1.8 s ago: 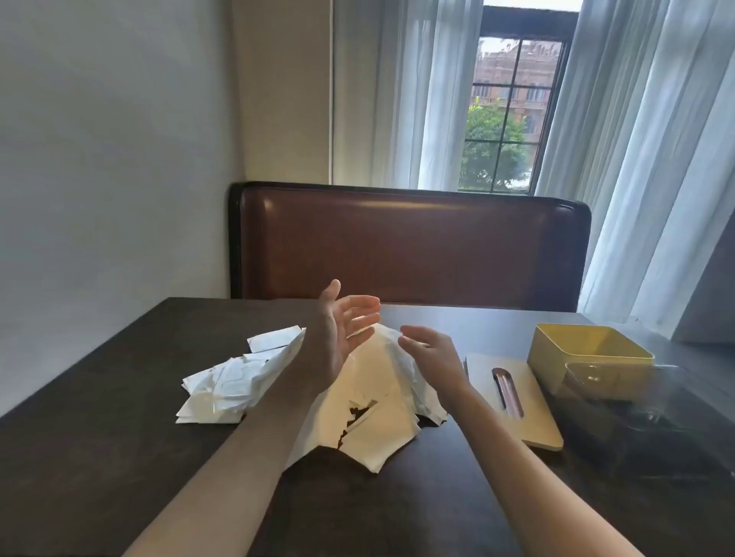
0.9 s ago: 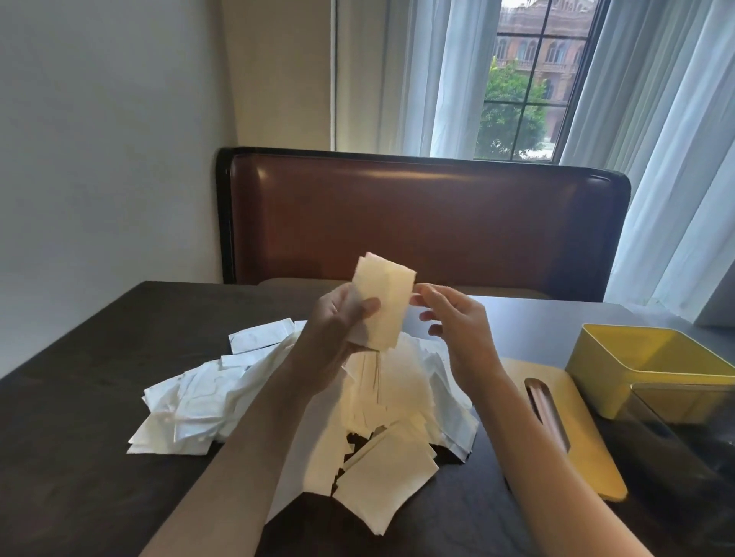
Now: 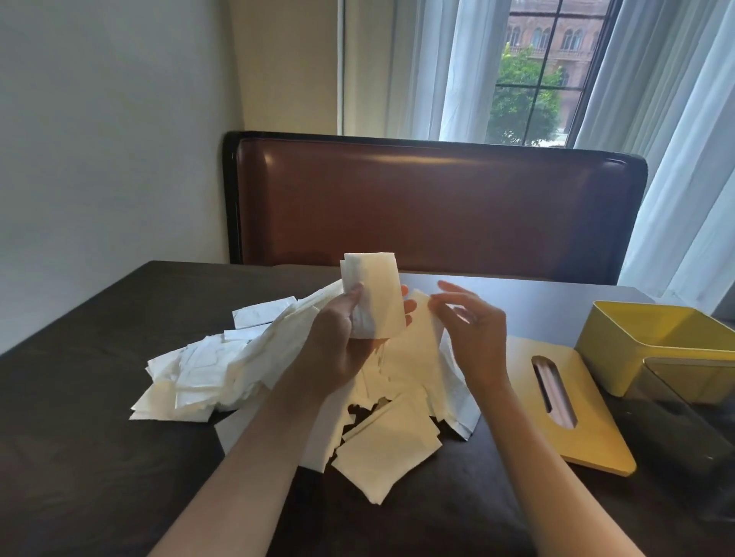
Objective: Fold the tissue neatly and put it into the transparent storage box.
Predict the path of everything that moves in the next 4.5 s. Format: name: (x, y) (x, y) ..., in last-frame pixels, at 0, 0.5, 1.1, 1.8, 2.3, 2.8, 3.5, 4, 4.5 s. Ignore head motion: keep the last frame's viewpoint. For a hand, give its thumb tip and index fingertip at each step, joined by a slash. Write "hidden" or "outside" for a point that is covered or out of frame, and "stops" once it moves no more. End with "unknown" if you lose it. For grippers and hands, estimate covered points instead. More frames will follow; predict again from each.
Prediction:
stack of white tissues: (373, 295) (396, 322) (364, 302) (367, 309) (391, 331) (407, 337) (367, 312) stops
white folded tissue: hidden hidden (419, 361) (425, 334) (435, 313) (423, 329) hidden hidden hidden
white folded tissue: hidden hidden hidden hidden hidden hidden (423, 356) (421, 339) (389, 322)
left hand: (367, 283)/(383, 287) (382, 289)/(429, 303) (359, 291)/(378, 290) (354, 288)/(381, 291) (384, 298)/(421, 303) (416, 329)/(434, 320) (364, 301)/(382, 298) (336, 294)/(372, 299) (359, 297)/(393, 303)
right hand: (432, 300)/(429, 292) (445, 291)/(440, 290) (414, 321)/(413, 306) (435, 302)/(434, 301) (442, 296)/(436, 310) (429, 299)/(423, 316) (419, 318)/(422, 312) (423, 306)/(428, 308) (392, 285)/(389, 287)

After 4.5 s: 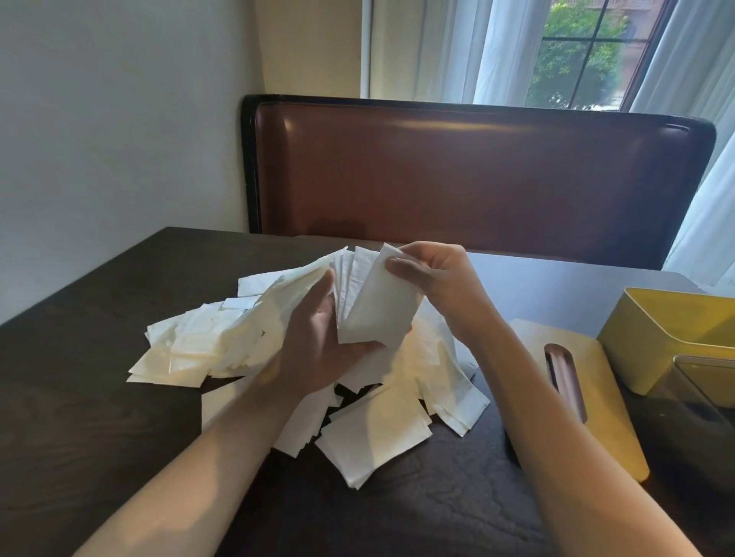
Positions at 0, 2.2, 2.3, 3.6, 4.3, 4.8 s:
stack of white tissues: (358, 287) (373, 300) (384, 311) (363, 290) (361, 283) (354, 286)
left hand: (347, 270)/(388, 279) (364, 264)/(406, 278) (376, 276)/(421, 285) (366, 275)/(372, 269) (360, 283)/(376, 278) (353, 277)/(371, 272)
right hand: (388, 259)/(384, 261) (412, 277)/(414, 255) (411, 277)/(415, 255) (459, 269)/(450, 262) (428, 292)/(436, 278) (426, 296)/(424, 292)

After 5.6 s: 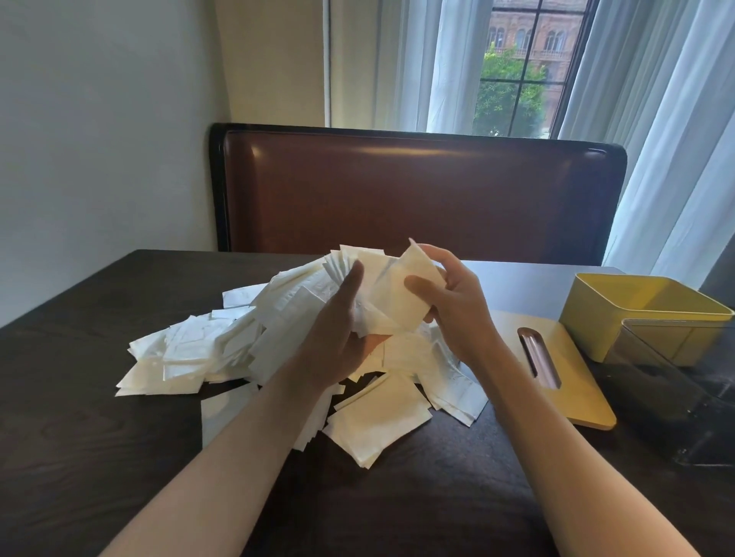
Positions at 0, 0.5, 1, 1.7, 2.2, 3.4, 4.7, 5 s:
stack of white tissues: (365, 289) (387, 297) (349, 278) stops
white folded tissue: hidden hidden (408, 332) (413, 307) (430, 290) hidden hidden hidden
left hand: (362, 267)/(385, 274) (391, 296)/(405, 287) (353, 282)/(356, 275) (359, 283)/(355, 281) (378, 300)/(370, 281) (351, 278)/(349, 269) (352, 283)/(356, 270) (354, 284)/(356, 275)
right hand: (407, 274)/(412, 247) (419, 270)/(423, 254) (403, 298)/(406, 285) (432, 270)/(428, 270) (447, 256)/(441, 257) (407, 294)/(414, 295) (405, 297)/(408, 280) (398, 304)/(403, 285)

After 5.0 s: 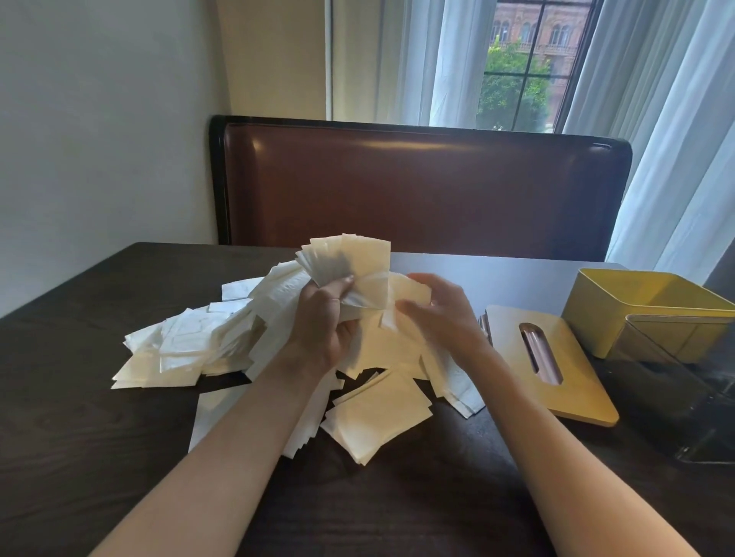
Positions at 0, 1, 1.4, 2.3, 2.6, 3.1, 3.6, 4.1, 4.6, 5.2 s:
stack of white tissues: (350, 271) (365, 282) (380, 287) (321, 254) (325, 260) (334, 266) (356, 275) (382, 291) (384, 292) (324, 260)
white folded tissue: (404, 308) (427, 269) (415, 279) hidden hidden hidden hidden hidden hidden hidden
white folded tissue: hidden hidden hidden (382, 324) (386, 325) (407, 301) (427, 272) (415, 288) (411, 293) hidden
left hand: (354, 277)/(356, 267) (369, 272)/(379, 270) (399, 294)/(401, 275) (332, 262)/(324, 249) (337, 258)/(336, 256) (344, 269)/(343, 258) (360, 274)/(363, 268) (399, 290)/(402, 277) (394, 285)/(400, 279) (331, 264)/(321, 256)
right hand: (398, 297)/(404, 279) (435, 259)/(433, 250) (433, 260)/(429, 261) (382, 298)/(387, 278) (387, 295)/(395, 295) (419, 271)/(421, 273) (443, 252)/(442, 244) (435, 263)/(437, 251) (427, 263)/(430, 258) (385, 302)/(391, 288)

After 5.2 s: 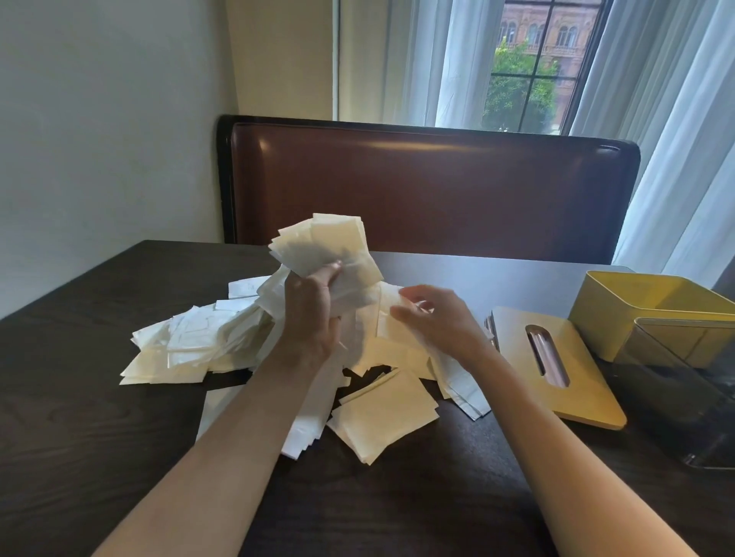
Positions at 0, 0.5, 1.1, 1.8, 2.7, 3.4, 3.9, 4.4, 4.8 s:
stack of white tissues: (331, 260) (341, 267) (393, 293) (322, 259) (345, 266) (390, 290) (343, 262) (347, 269) (388, 285)
white folded tissue: (400, 316) (411, 304) (409, 301) hidden hidden hidden hidden hidden hidden
white folded tissue: hidden hidden hidden (396, 309) (420, 301) (404, 296) hidden hidden hidden
white folded tissue: hidden hidden hidden hidden hidden hidden (411, 336) (429, 294) (421, 299)
left hand: (339, 263)/(328, 255) (350, 271)/(352, 262) (388, 275)/(406, 278) (335, 261)/(327, 261) (351, 265)/(349, 264) (404, 286)/(405, 277) (354, 264)/(350, 261) (358, 276)/(357, 263) (404, 275)/(410, 272)
right hand: (392, 302)/(397, 288) (419, 281)/(423, 285) (418, 271)/(419, 281) (405, 292)/(408, 296) (442, 272)/(435, 271) (430, 270)/(421, 267) (406, 302)/(411, 303) (443, 262)/(432, 251) (421, 267)/(423, 256)

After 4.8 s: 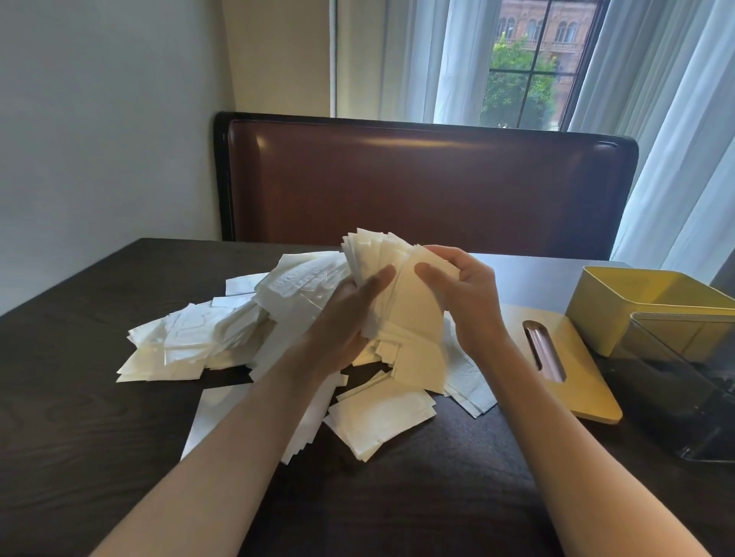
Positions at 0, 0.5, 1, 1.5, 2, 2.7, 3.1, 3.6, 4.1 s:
stack of white tissues: (385, 281) (345, 260) (345, 264) (348, 266) (375, 280) (387, 281) (409, 292) (442, 321) (498, 390)
white folded tissue: (420, 362) (420, 362) (427, 354) (438, 298) (435, 295) (412, 281) hidden hidden hidden
left hand: (400, 271)/(406, 268) (359, 269)/(349, 254) (355, 271)/(348, 260) (362, 273)/(352, 259) (392, 288)/(395, 282) (398, 295)/(398, 269) (406, 288)/(394, 263) (443, 342)/(438, 287) (477, 380)/(472, 331)
right hand: (418, 263)/(420, 252) (405, 288)/(406, 284) (413, 312)/(417, 314) (442, 257)/(444, 243) (442, 259)/(438, 239) (421, 259)/(426, 236) (421, 262)/(419, 249) (458, 309)/(463, 268) (510, 390)/(514, 359)

